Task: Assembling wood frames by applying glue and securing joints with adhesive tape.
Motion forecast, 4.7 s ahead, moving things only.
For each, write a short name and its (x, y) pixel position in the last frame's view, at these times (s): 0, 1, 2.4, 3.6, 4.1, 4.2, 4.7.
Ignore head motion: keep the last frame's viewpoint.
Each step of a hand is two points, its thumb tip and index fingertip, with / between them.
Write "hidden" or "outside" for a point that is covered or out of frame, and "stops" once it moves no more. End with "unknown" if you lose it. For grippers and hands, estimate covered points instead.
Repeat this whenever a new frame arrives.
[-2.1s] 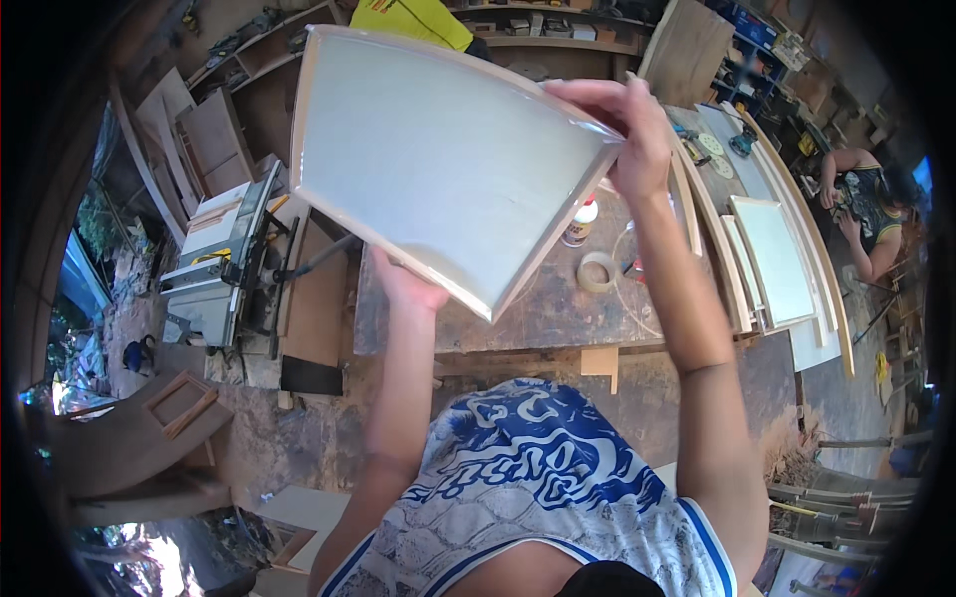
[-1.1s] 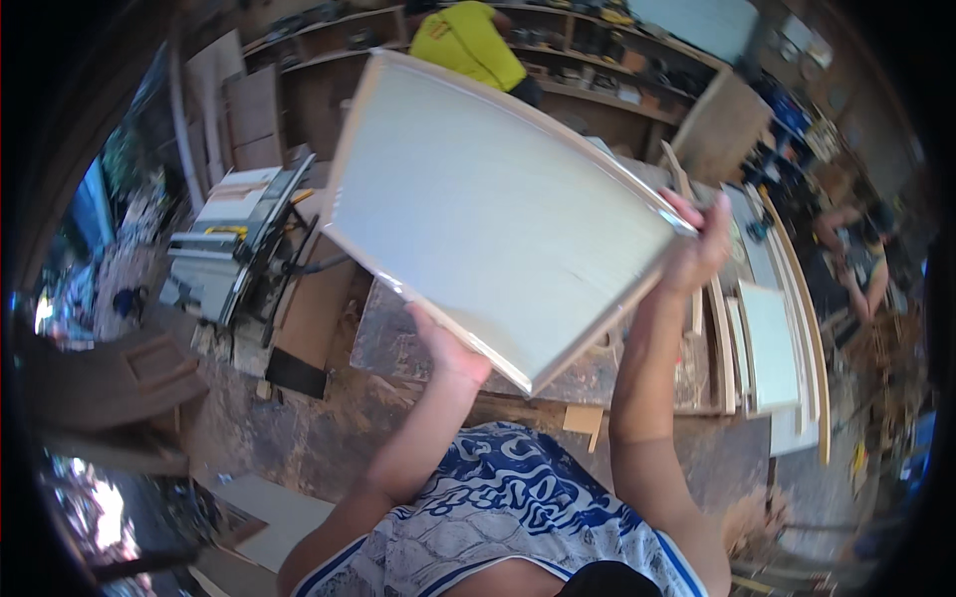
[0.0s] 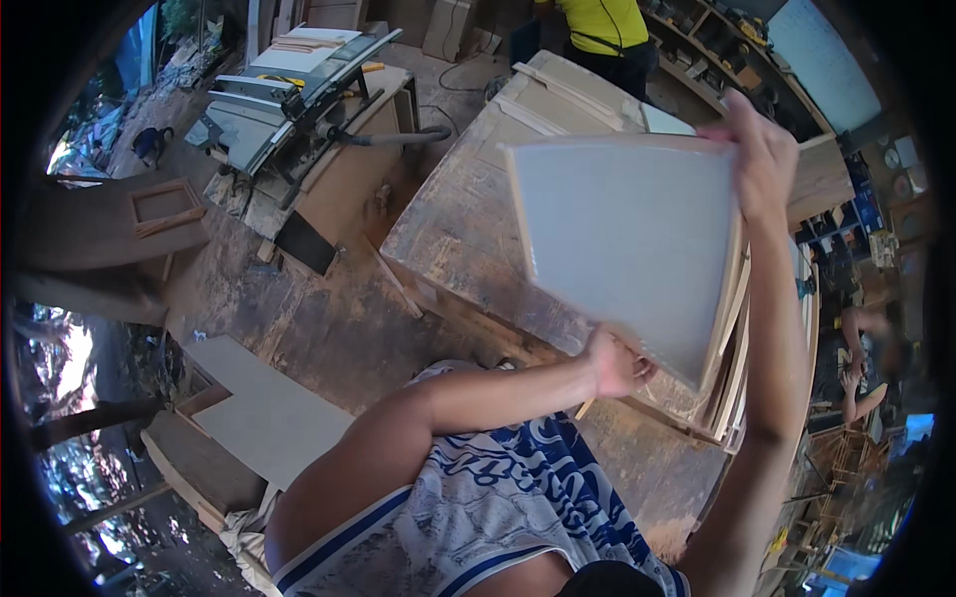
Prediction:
wood-framed white panel: (630, 246) (620, 268) (602, 252) (592, 246) stops
roll of clear packing tape: hidden hidden (686, 284) (652, 109) (644, 122) (652, 120) (645, 111)
left hand: (618, 312)/(651, 324) (628, 183)/(558, 143) (574, 162)/(532, 137) (601, 112)/(615, 99) (616, 82)/(632, 79) (625, 81)/(640, 82) (577, 70)/(581, 113)
right hand: (731, 103)/(716, 117) (559, 92)/(568, 137) (690, 307)/(689, 304) (688, 133)/(668, 121) (671, 149)/(674, 118) (668, 146)/(667, 108) (648, 129)/(655, 105)

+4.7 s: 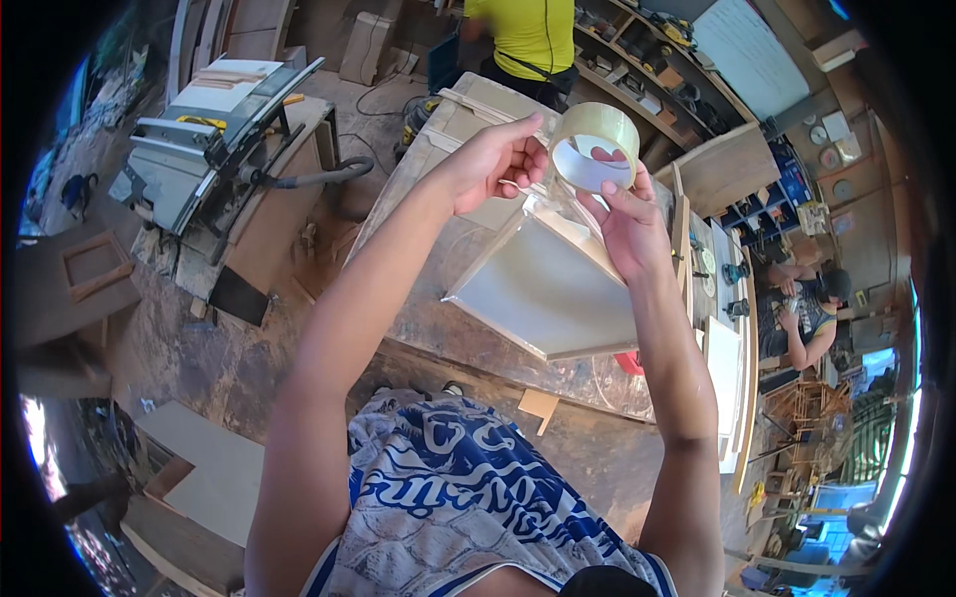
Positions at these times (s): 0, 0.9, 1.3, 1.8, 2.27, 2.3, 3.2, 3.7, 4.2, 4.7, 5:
wood-framed white panel: (544, 288) (544, 288) (544, 288) (544, 288) (544, 288) (544, 288) (544, 288) (544, 288) (544, 288) (569, 303) (573, 305)
roll of clear packing tape: (593, 151) (607, 173) (617, 184) (620, 203) (633, 179) (634, 177) (640, 219) (641, 220) (632, 220) (627, 217) (625, 209)
left hand: (533, 120)/(537, 165) (538, 117)/(522, 126) (481, 93)/(479, 100) (440, 104)/(446, 107) outside outside (415, 234)/(407, 240) (464, 271)/(456, 276) (446, 266)/(446, 266) (564, 238)/(534, 191) (569, 235)/(539, 196)
right hand: (605, 180)/(609, 150) (613, 193)/(639, 149) (632, 198)/(645, 170) (634, 214)/(672, 171) (617, 214)/(631, 177) (619, 216)/(634, 176) (669, 215)/(694, 177) (667, 210)/(686, 177) (656, 205)/(676, 181) (649, 201)/(665, 179) (639, 200)/(662, 170)

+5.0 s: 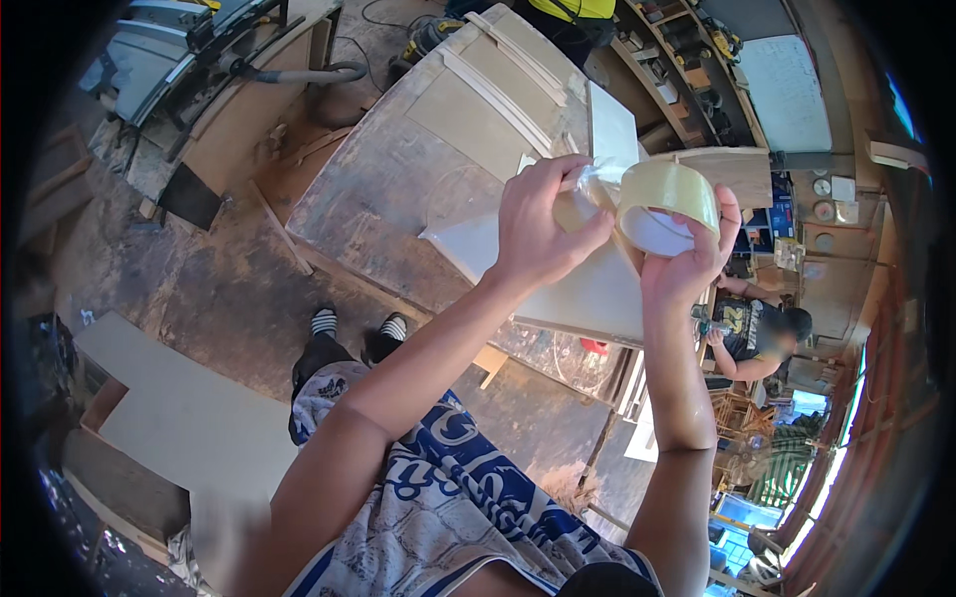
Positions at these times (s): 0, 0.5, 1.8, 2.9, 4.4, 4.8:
wood-framed white panel: (575, 284) (583, 290) (577, 304) (574, 310) (591, 286) (618, 294)
roll of clear packing tape: (668, 209) (671, 138) (700, 291) (653, 284) (657, 345) (712, 310)
left hand: (606, 217)/(584, 162) (603, 202)/(574, 171) (587, 200)/(586, 176) (584, 252)/(588, 202) (671, 324)/(677, 311) (683, 245)/(689, 229)
right hand: (689, 208)/(716, 187) (673, 134)/(644, 79) (699, 279)/(676, 256) (643, 266)/(640, 253) (660, 356)/(664, 330) (715, 312)/(737, 290)

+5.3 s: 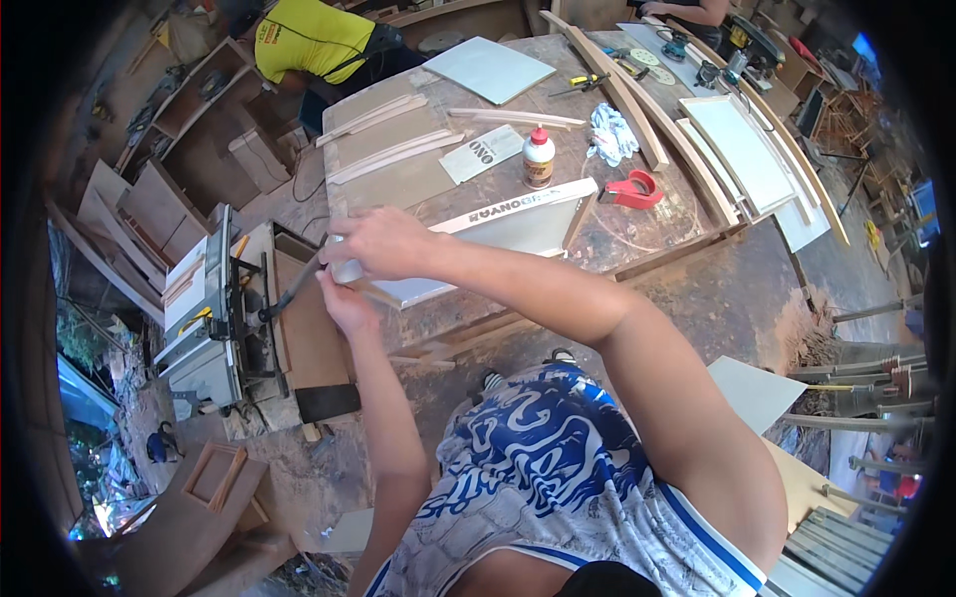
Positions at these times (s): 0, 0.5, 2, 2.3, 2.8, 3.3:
roll of clear packing tape: (348, 261) (398, 241) (649, 174) (601, 217) stops
left hand: (326, 271)/(332, 250) (338, 266)/(352, 251) (336, 271)/(352, 262) (366, 254)/(361, 230) (584, 188)/(577, 157) (600, 194)/(595, 182)
right hand: (361, 265)/(332, 257) (416, 245)/(378, 222) (657, 179)/(626, 164) (620, 216)/(589, 199) (616, 214)/(585, 192) (621, 215)/(593, 190)

